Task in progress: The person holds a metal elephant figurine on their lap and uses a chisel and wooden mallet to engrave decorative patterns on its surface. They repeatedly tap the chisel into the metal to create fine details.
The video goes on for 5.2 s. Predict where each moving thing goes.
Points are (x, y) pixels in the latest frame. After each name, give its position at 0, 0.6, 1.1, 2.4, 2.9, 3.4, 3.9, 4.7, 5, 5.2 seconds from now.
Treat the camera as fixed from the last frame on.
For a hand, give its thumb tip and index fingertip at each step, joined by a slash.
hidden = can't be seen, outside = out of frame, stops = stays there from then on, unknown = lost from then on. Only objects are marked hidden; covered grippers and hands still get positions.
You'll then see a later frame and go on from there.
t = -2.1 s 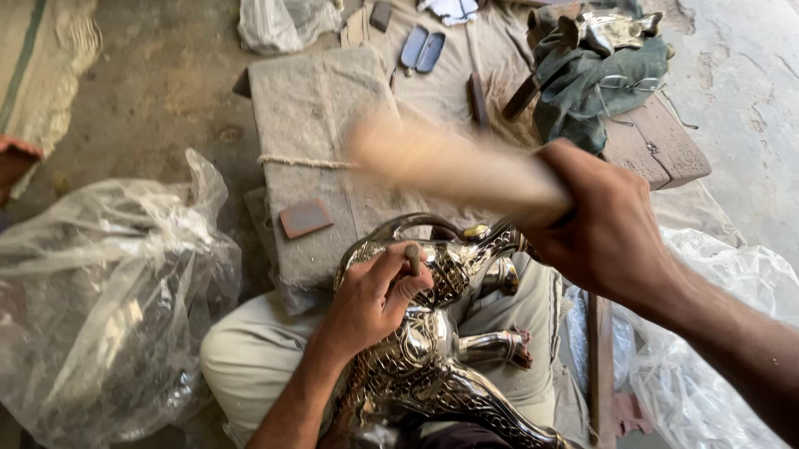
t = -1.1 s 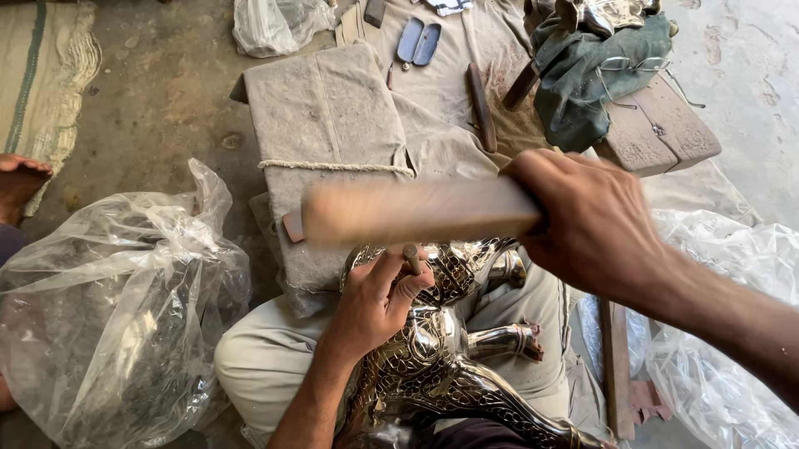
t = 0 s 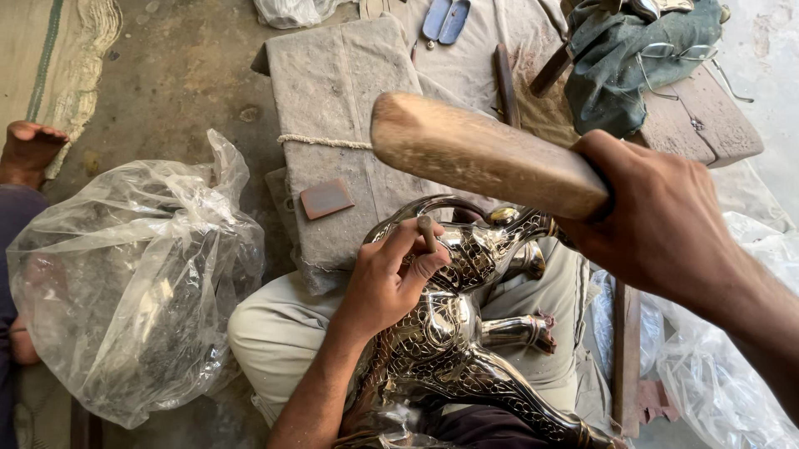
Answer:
flat wooden mallet: (524, 170) (529, 100) (498, 138) (490, 137) (505, 176) (507, 118) (523, 93) (522, 93) (555, 79) (495, 131)
small metal chisel: (429, 237) (425, 234) (426, 237) (427, 234) (429, 239) (429, 225) (429, 219) stops
left hand: (444, 259)/(440, 236) (441, 255)/(432, 239) (444, 257)/(437, 240) (446, 255)/(440, 233) (446, 252)/(443, 238) (438, 245)/(440, 219) (442, 242)/(443, 213) stops
right hand: (570, 213)/(588, 173) (510, 174)/(532, 121) (534, 173)/(547, 142) (511, 192)/(524, 154) (540, 163)/(535, 147) (524, 166)/(537, 124) (512, 147)/(528, 96) (518, 147)/(535, 101) (523, 138)/(539, 116) (523, 146)/(521, 114)

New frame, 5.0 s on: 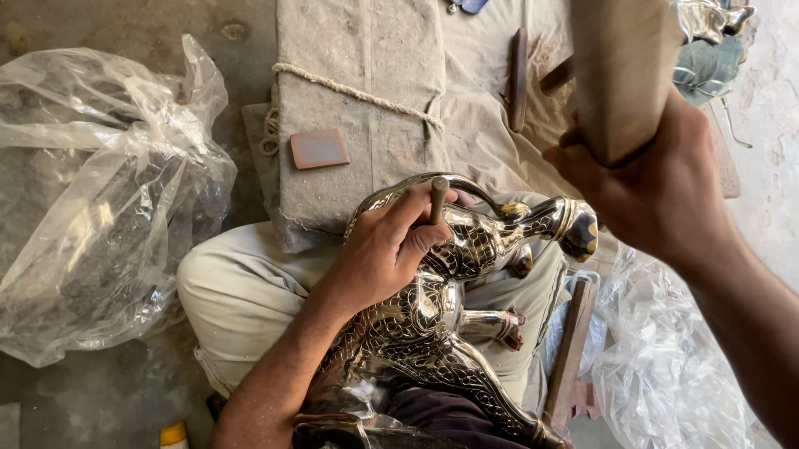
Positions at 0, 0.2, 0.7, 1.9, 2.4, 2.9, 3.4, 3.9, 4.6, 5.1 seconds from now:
flat wooden mallet: (621, 87) (534, 127) (526, 140) (558, 206) (615, 174) (594, 154) (600, 221) (589, 165) (544, 163) (534, 132)
small metal chisel: (437, 203) (434, 204) (433, 209) (414, 215) (247, 165) (332, 223) (399, 176) (433, 190) stops
engraved shiny metal animal figurine: (422, 309) (422, 309) (422, 309) (422, 309) (408, 307) (392, 290) (385, 303) stops
left hand: (446, 229)/(450, 198) (446, 231)/(451, 197) (447, 235)/(452, 196) (431, 228)/(434, 226) (274, 166)/(251, 149) (359, 250)/(341, 213) (415, 211)/(416, 161) (443, 221)/(449, 185) (439, 223)/(442, 193) (440, 225)/(450, 191)
right hand: (564, 143)/(587, 123) (560, 151)/(570, 116) (564, 165)/(576, 132) (612, 221)/(612, 196) (564, 223)/(551, 201) (545, 211)/(532, 178) (559, 253)/(578, 240) (584, 242)/(614, 175) (601, 189)/(588, 145) (576, 202)/(559, 153)

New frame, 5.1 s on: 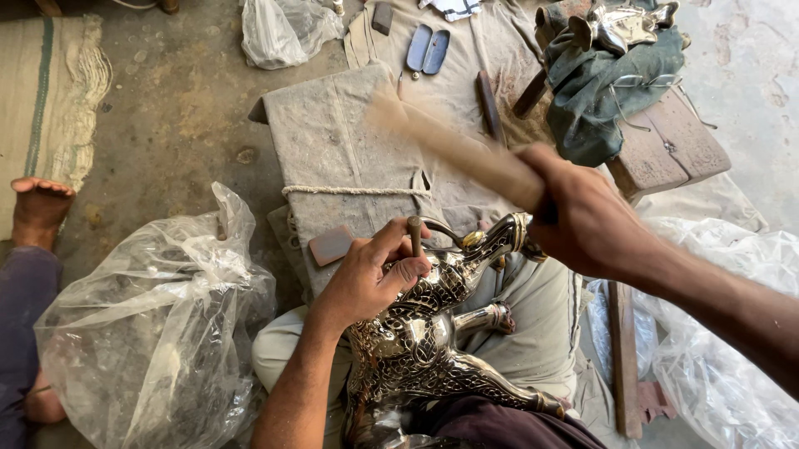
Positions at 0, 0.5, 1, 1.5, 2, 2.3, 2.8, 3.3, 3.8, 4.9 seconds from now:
flat wooden mallet: (487, 165) (490, 194) (482, 160) (474, 175) (482, 204) (461, 172) (471, 189) (478, 221) (508, 183) (497, 159)
small metal chisel: (416, 238) (416, 239) (416, 240) (418, 240) (418, 245) (417, 244) (415, 248) (418, 260) (410, 253) (420, 248)
left hand: (429, 264)/(431, 233) (427, 264)/(431, 237) (427, 264)/(431, 231) (428, 265)/(434, 233) (427, 269)/(434, 236) (427, 272)/(433, 234) (426, 269)/(434, 236) (429, 272)/(434, 242) (419, 270)/(421, 246) (432, 270)/(432, 246)
right hand: (539, 210)/(513, 175) (536, 201)/(512, 177) (531, 225)/(518, 178) (528, 216)/(508, 192) (528, 207)/(514, 182) (519, 212)/(509, 188) (520, 206)/(503, 179) (522, 205)/(506, 200) (521, 241)/(525, 187) (518, 229)/(540, 197)

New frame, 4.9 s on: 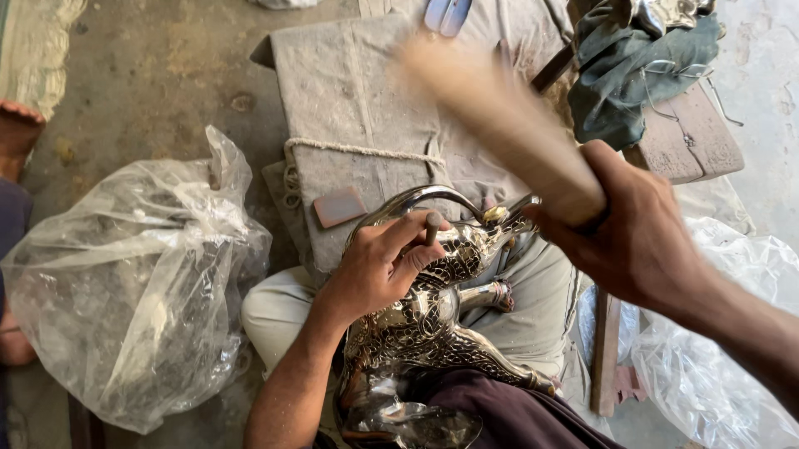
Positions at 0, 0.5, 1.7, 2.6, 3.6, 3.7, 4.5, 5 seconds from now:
flat wooden mallet: (524, 141) (527, 142) (505, 219) (504, 196) (509, 188) (477, 234) (655, 217) (589, 207)
small metal chisel: (431, 231) (429, 237) (427, 246) (424, 247) (425, 247) (423, 245) (407, 232) (433, 242)
left hand: (443, 255)/(444, 229) (438, 261)/(444, 230) (435, 264)/(441, 237) (434, 265)/(439, 236) (430, 268)/(439, 238) (432, 268)/(441, 239) (425, 250)/(424, 225) (449, 261)/(444, 236)
right hand: (539, 218)/(566, 186) (528, 230)/(549, 174) (551, 231)/(556, 208) (534, 240)/(556, 207) (524, 243)/(551, 212) (546, 239)/(556, 239) (605, 278)/(637, 261) (595, 230)/(616, 198)

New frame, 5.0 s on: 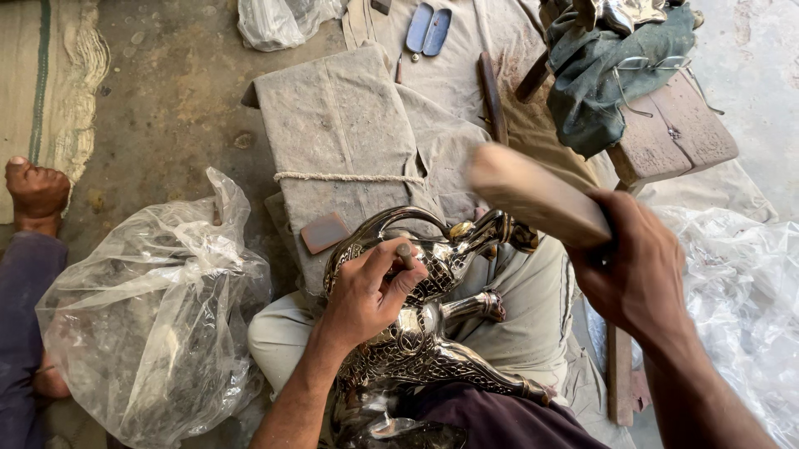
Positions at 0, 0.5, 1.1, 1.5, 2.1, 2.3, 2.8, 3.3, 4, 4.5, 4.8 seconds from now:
flat wooden mallet: (562, 210) (545, 249) (558, 266) (566, 280) (551, 269) (573, 248) (560, 268) (568, 261) (565, 258) (563, 257) (561, 250)
small metal chisel: (406, 256) (432, 254) (432, 283) (426, 283) (430, 277) (432, 277) (423, 278) (425, 276) (427, 273) stops
left hand: (422, 273)/(416, 249) (431, 275)/(436, 245) (418, 287)/(441, 270) (421, 287)/(437, 272) (420, 283)/(438, 270) (420, 282)/(437, 267) (416, 280)/(440, 260) stops
right hand: (570, 232)/(588, 198) (582, 258)/(569, 226) (571, 278)/(579, 245) (564, 275)/(570, 256) (557, 271)/(554, 248) (562, 268)/(558, 247) (562, 262)/(561, 246) (564, 251)/(566, 236) stops

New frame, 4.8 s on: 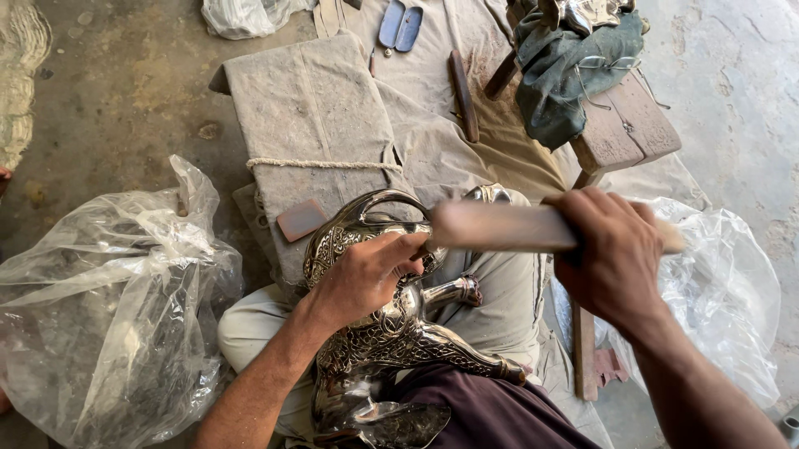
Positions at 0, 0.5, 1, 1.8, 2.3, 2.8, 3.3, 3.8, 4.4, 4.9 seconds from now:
flat wooden mallet: (549, 229) (572, 209) (502, 217) (511, 226) (559, 240) (604, 273) (547, 180) (534, 183) (512, 155) (428, 145)
small metal chisel: (421, 252) (409, 240) (398, 261) (401, 260) (334, 260) (257, 261) (403, 231) (309, 229) (375, 216) (374, 216)
left hand: (410, 261)/(433, 238) (413, 257)/(414, 233) (410, 268)/(409, 250) (411, 269)/(410, 248) (413, 270)/(413, 253) (278, 260)/(266, 249) (410, 244)/(408, 220) (331, 233)/(317, 220) (396, 219)/(378, 203) (396, 220)/(385, 218)
right hand: (553, 233)/(551, 212) (574, 235)/(578, 207) (530, 225)/(519, 204) (545, 231)/(540, 201) (558, 238)/(555, 227) (573, 277)/(598, 260) (549, 241)/(572, 168) (531, 241)/(551, 218) (528, 214)/(537, 150) (479, 153)/(461, 113)

